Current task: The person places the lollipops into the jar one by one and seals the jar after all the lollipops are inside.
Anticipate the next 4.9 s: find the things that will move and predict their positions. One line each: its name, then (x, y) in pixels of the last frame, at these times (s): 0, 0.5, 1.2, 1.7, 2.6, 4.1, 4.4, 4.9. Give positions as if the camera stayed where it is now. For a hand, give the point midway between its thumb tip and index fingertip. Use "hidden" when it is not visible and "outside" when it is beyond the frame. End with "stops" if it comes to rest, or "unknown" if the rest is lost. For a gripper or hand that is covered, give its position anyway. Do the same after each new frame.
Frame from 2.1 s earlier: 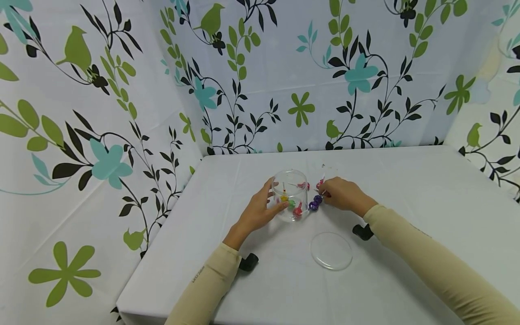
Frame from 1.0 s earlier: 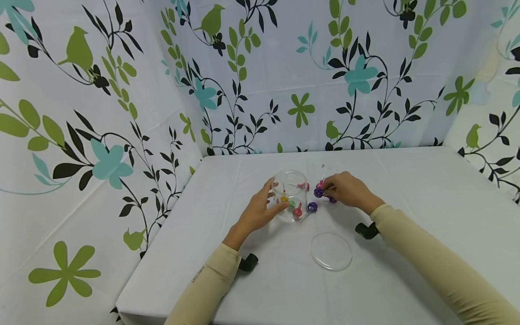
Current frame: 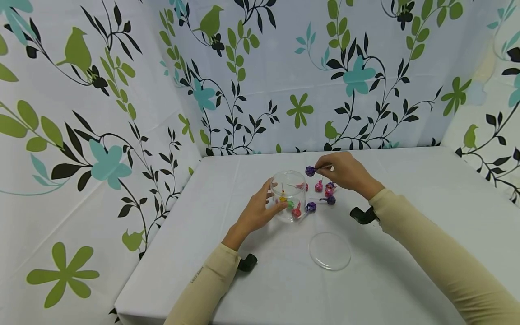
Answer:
purple lollipop: (310, 171) (299, 172) (286, 183) (286, 194) (287, 214) stops
right hand: (313, 171) (301, 173) (288, 183) (287, 185) (323, 189) (325, 200) stops

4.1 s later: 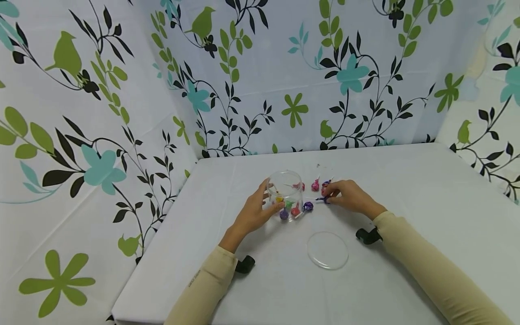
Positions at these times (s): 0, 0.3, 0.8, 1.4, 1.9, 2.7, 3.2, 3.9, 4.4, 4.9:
purple lollipop: (327, 200) (326, 199) (326, 199) (327, 194) (326, 191) (321, 174) (309, 170) (292, 177) (288, 181) (286, 208)
right hand: (321, 199) (321, 200) (321, 200) (321, 196) (322, 192) (316, 176) (304, 173) (286, 180) (283, 183) (291, 180)

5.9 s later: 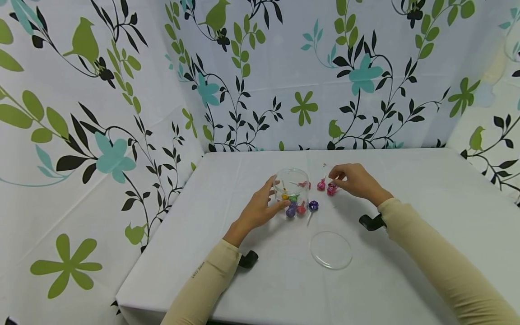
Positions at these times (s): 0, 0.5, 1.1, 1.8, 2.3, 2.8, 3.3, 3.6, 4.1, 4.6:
pink lollipop: (331, 190) (331, 190) (332, 192) (333, 192) (334, 194) (335, 188) (327, 177) (323, 171) (305, 167) (292, 170)
right hand: (327, 181) (331, 186) (332, 190) (333, 192) (334, 194) (335, 190) (327, 180) (323, 174) (306, 169) (293, 172)

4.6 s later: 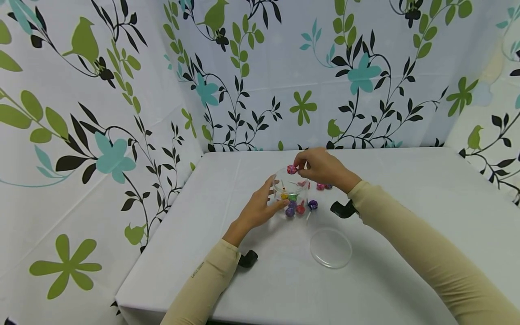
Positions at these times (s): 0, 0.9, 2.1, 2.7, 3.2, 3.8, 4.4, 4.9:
pink lollipop: (292, 169) (283, 176) hidden hidden hidden hidden hidden hidden
purple lollipop: (328, 186) (328, 186) (328, 186) (329, 184) (330, 188) (333, 187) (329, 181) (323, 175)
right hand: (292, 171) (285, 177) (325, 175) (329, 183) (331, 187) (333, 188) (330, 183) (324, 177)

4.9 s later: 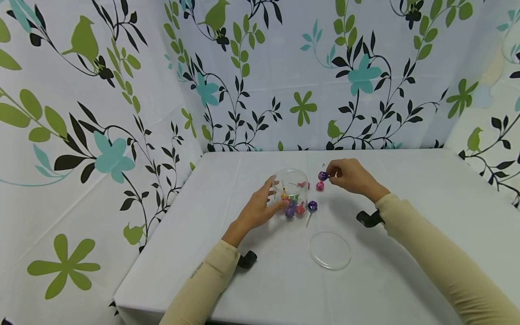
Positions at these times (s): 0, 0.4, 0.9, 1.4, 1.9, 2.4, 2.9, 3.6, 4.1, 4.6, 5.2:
purple lollipop: (323, 176) (316, 170) (305, 169) (297, 173) (291, 178) (288, 191) hidden hidden hidden hidden hidden
purple lollipop: (312, 206) (312, 206) (312, 206) (312, 206) (312, 206) (312, 206) (312, 206) (312, 206) (312, 206) (315, 206) (320, 195)
right hand: (324, 178) (318, 172) (307, 171) (299, 174) (293, 178) (290, 181) (305, 175) (310, 194) (307, 207) (313, 206) (318, 196)

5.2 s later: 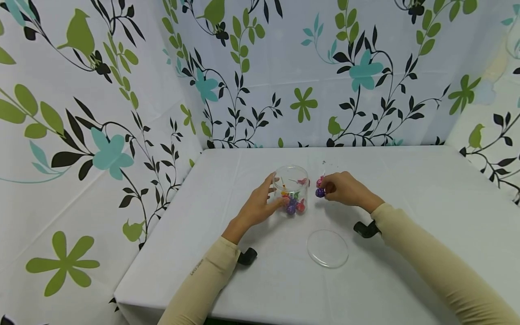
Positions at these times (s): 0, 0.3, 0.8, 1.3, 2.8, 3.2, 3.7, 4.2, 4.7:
purple lollipop: (320, 192) (321, 186) (320, 177) (307, 166) (283, 174) hidden hidden hidden hidden
right hand: (318, 193) (320, 188) (319, 178) (307, 167) (283, 176) (294, 167) (319, 171) (320, 177) (322, 184)

